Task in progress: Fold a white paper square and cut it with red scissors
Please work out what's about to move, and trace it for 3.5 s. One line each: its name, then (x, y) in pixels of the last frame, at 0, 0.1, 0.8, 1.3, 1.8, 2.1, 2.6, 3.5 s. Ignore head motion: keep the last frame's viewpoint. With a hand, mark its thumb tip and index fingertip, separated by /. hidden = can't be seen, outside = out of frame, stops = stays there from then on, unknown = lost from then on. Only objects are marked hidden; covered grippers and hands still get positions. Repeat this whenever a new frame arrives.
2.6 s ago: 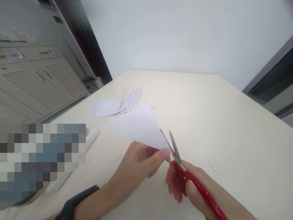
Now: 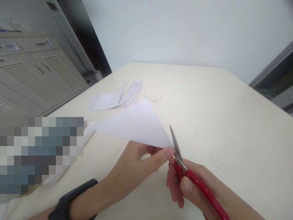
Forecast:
white paper square: (136, 123) (137, 124) (136, 124) (138, 126) (138, 126) (139, 128) (140, 128) (140, 130)
left hand: (168, 149)/(170, 158) (169, 149)/(170, 159) (168, 146)/(170, 155) (168, 149)/(170, 157) (167, 150)/(170, 158) (169, 150)/(169, 159) (170, 148)/(169, 159) (164, 142)/(155, 162)
right hand: (172, 180)/(176, 196) (170, 179)/(177, 196) (169, 174)/(177, 190) (171, 173)/(176, 191) (171, 172)/(183, 197) (173, 175)/(175, 191) (172, 170)/(177, 196) (175, 169)/(185, 200)

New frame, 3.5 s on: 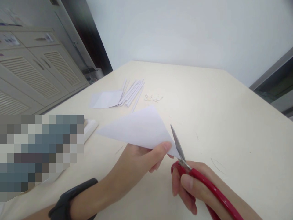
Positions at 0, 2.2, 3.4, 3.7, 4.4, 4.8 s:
white paper square: (142, 130) (141, 133) (177, 163) (192, 148) (184, 143) (188, 147)
red-handled scissors: (191, 172) (190, 175) (193, 151) (198, 166) stops
left hand: (166, 142)/(156, 162) (168, 147)/(149, 167) (184, 192)/(192, 201) (186, 174)/(195, 168) (179, 166)/(185, 131) (175, 150)/(190, 146)
right hand: (176, 171)/(186, 202) (171, 177)/(179, 208) (198, 155)/(188, 155) (211, 139)/(205, 163) (193, 147)/(213, 164) (190, 149)/(216, 167)

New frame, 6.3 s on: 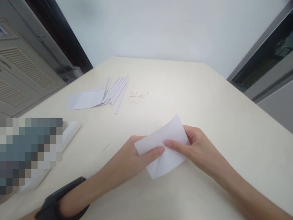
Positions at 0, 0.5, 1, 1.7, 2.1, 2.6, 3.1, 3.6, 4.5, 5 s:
white paper square: (163, 147) (158, 146) (150, 142) (155, 134) (156, 129) (164, 143) (170, 135) (170, 134) stops
left hand: (165, 146)/(161, 156) (158, 135)/(160, 137) (161, 136)/(163, 140) (147, 123)/(159, 127) (159, 138)/(162, 137) (165, 152)/(169, 153) (162, 155)/(158, 157) (163, 154)/(160, 156) (162, 153)/(158, 152) (164, 152)/(158, 152)
right hand: (166, 142)/(167, 144) (168, 141)/(161, 139) (175, 144)/(152, 137) (174, 143)/(151, 135) (178, 147)/(154, 135) (162, 148)/(161, 139) (170, 140)/(170, 140) (170, 139)/(172, 140) (169, 138)/(168, 137) (169, 137)/(168, 135)

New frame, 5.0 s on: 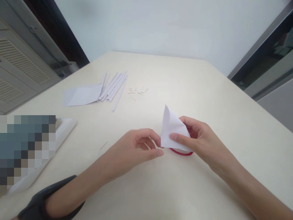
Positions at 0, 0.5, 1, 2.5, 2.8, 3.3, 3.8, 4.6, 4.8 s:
white paper square: (173, 131) (172, 131) (171, 132) (172, 132) (171, 132) (170, 129) (170, 131) (166, 127) (166, 127)
left hand: (165, 150)/(159, 150) (165, 151)/(158, 150) (164, 148)/(158, 150) (159, 140)/(153, 145) (158, 139)/(152, 145) (158, 138)/(151, 144) (159, 139)/(152, 144) (152, 126)/(143, 137) (151, 127)/(141, 138)
right hand: (170, 135)/(169, 133) (170, 137)/(169, 134) (169, 138)/(170, 136) (181, 126)/(184, 133) (182, 126)/(186, 134) (183, 123)/(185, 131) (183, 123)/(184, 130) (179, 126)/(182, 133) (178, 127)/(180, 132)

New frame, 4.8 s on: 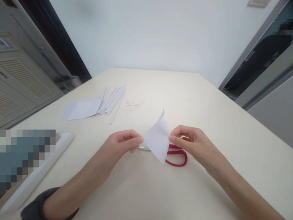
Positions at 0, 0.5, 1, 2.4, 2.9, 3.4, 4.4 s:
left hand: (144, 139)/(135, 150) (146, 141)/(135, 151) (146, 142)/(136, 152) (147, 143)/(141, 150) stops

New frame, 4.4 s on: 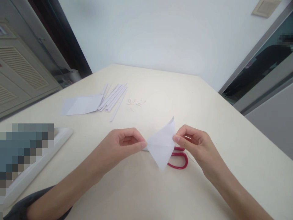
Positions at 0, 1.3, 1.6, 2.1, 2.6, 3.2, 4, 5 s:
white paper square: (163, 144) (164, 147) (164, 147) (162, 150) (164, 150) (164, 154) (159, 138) (163, 142)
left hand: (148, 143)/(143, 148) (148, 148)/(141, 154) (149, 147)/(141, 154) (148, 148)/(140, 155) (148, 149)/(140, 156) (148, 151)/(141, 158) (142, 138)/(131, 146) (149, 142)/(139, 149)
right hand: (173, 137)/(180, 145) (173, 134)/(179, 143) (175, 134)/(182, 144) (175, 132)/(181, 142) (177, 129)/(181, 140) (180, 128)/(186, 140) (170, 138)/(173, 143) (164, 143)/(170, 158)

